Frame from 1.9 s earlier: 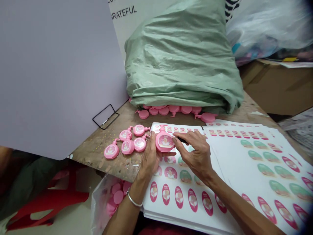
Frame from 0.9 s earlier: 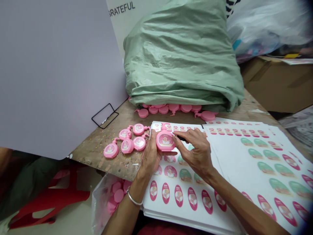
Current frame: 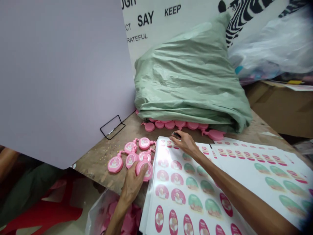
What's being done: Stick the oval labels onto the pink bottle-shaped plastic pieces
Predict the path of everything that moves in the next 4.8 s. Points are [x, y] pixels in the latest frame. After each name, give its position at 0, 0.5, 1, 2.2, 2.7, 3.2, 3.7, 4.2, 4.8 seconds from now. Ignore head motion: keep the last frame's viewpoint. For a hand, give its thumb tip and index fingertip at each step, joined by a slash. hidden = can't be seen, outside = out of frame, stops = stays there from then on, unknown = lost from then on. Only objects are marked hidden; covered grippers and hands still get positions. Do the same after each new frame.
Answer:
black tweezers: [176, 136] [173, 142] [169, 151] [173, 148] [182, 151] [181, 161] stops
pink plastic bottle piece: [144, 170] [133, 164] stops
pink plastic bottle piece: [149, 127] [147, 125] [155, 155] [160, 164] [162, 163] [165, 168] stops
pink plastic bottle piece: [132, 161] [125, 149] stops
pink oval label: [163, 163] [163, 163] hidden hidden [166, 152] [166, 166] stops
left hand: [147, 164]/[145, 170] [134, 158]/[133, 153] [155, 148]/[156, 142] [163, 159]/[160, 155] [157, 153]/[161, 152] [158, 153]/[165, 151] [159, 152]/[165, 150] [158, 151]/[167, 150] [168, 159]/[169, 154]
right hand: [171, 137]/[171, 135] [143, 128]/[147, 124] [159, 153]/[162, 161] [168, 149]/[172, 149] [171, 149]/[170, 151] [172, 161]/[169, 159] [171, 161]/[169, 159] [171, 161]/[169, 160] [171, 161]/[171, 157]

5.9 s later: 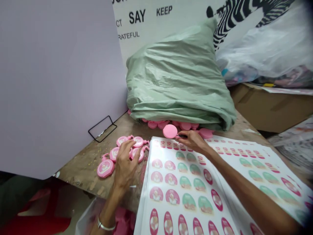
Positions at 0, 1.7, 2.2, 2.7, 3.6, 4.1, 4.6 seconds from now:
black tweezers: [182, 136] [187, 168] [182, 170] [182, 169] hidden hidden hidden
pink plastic bottle piece: [170, 131] [163, 171] hidden hidden [128, 152] [129, 147] [127, 149]
pink oval label: hidden [167, 168] [164, 170] [164, 170] [128, 152] [129, 146] [127, 148]
left hand: [140, 149]/[139, 142] [159, 157]/[164, 157] unknown
right hand: [175, 138]/[176, 138] [177, 167]/[174, 164] [173, 169]/[170, 166] [172, 168]/[170, 165] [203, 135]/[209, 130] [202, 137]/[208, 132] unknown

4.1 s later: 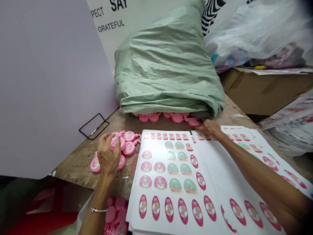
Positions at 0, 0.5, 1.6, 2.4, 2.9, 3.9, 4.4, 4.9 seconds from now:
black tweezers: hidden hidden [159, 154] [156, 155] [164, 141] [160, 159] stops
pink plastic bottle piece: [194, 123] hidden [133, 165] [133, 165] [129, 168] [136, 170] [135, 170] [138, 166]
pink oval label: [147, 155] [147, 155] [147, 155] [147, 155] [151, 143] [143, 164] stops
left hand: [119, 139]/[117, 135] [141, 153]/[143, 151] [141, 158]/[140, 153] [139, 159]/[138, 153] [136, 158]/[135, 152] [129, 152]/[141, 149] [128, 152]/[141, 148] unknown

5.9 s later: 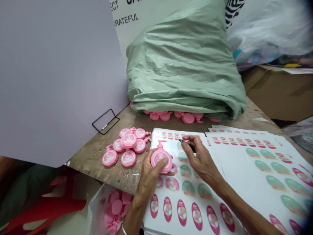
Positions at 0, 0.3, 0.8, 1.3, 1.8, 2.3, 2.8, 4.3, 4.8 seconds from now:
black tweezers: [189, 145] [183, 141] [184, 141] [185, 141] [189, 142] [189, 142] [189, 142] hidden hidden
pink plastic bottle piece: [128, 159] [128, 159] [128, 159] [128, 159] [128, 159] [121, 179] hidden hidden hidden
pink plastic bottle piece: [129, 140] [129, 140] [129, 140] [129, 140] [131, 141] [126, 159] hidden hidden hidden
pink plastic bottle piece: [161, 161] [150, 156] [111, 143] [106, 147] [109, 138] [103, 153] hidden hidden hidden
pink plastic bottle piece: [110, 158] [110, 158] [110, 158] [110, 158] [110, 158] [95, 182] hidden hidden hidden
pink plastic bottle piece: [119, 145] [119, 145] [119, 145] [119, 145] [119, 145] [109, 166] hidden hidden hidden
pink plastic bottle piece: [125, 133] [125, 133] [125, 133] [125, 133] [125, 133] [119, 145] hidden hidden hidden
pink plastic bottle piece: [139, 146] [139, 146] [139, 146] [139, 146] [140, 146] [134, 163] hidden hidden hidden
pink plastic bottle piece: [140, 133] [140, 133] [140, 133] [140, 133] [137, 133] [131, 145] hidden hidden hidden
pink oval label: [129, 139] [129, 139] [129, 139] [129, 139] [131, 139] [126, 157] hidden hidden hidden
pink oval label: [161, 160] [151, 155] [112, 142] [106, 146] [107, 137] [101, 152] hidden hidden hidden
left hand: [167, 157]/[164, 151] [153, 150]/[149, 148] [114, 134]/[114, 140] [105, 138]/[108, 138] [111, 123]/[120, 126] [108, 140]/[116, 142] [75, 193]/[87, 196] unknown
right hand: [179, 144]/[180, 140] [175, 145]/[180, 136] [184, 120]/[191, 121] [179, 141]/[180, 132] [141, 161]/[134, 131] [134, 171]/[124, 145] [119, 214]/[97, 206] unknown

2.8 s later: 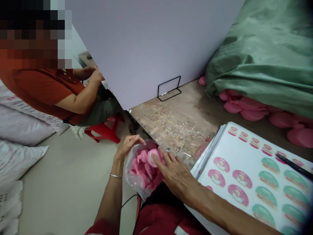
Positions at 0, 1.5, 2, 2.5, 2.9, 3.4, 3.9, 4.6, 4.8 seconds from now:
black tweezers: [295, 167] hidden hidden hidden outside outside [281, 187] [270, 187] [267, 184]
pink plastic bottle piece: hidden hidden hidden hidden [283, 125] outside [268, 179] [260, 181] [262, 182]
large green sack: [269, 59] hidden hidden outside stops

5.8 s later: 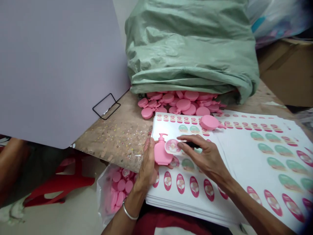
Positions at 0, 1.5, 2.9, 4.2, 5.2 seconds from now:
black tweezers: [190, 144] [191, 132] [175, 140] [172, 149] [182, 135]
pink plastic bottle piece: [163, 152] [161, 150] [132, 123] stops
pink plastic bottle piece: [209, 123] [209, 123] [155, 142] [158, 131] [165, 137]
pink oval label: [173, 146] [162, 150] [132, 122] stops
pink oval label: hidden hidden hidden [156, 151] [166, 137]
left hand: [154, 137]/[163, 137] [165, 143]/[165, 142] [153, 134]/[158, 133] [162, 126]/[162, 125] [155, 121]/[171, 127]
right hand: [179, 143]/[179, 140] [178, 140]/[183, 125] [166, 149]/[169, 129] [165, 146]/[168, 146] [176, 135]/[173, 131]

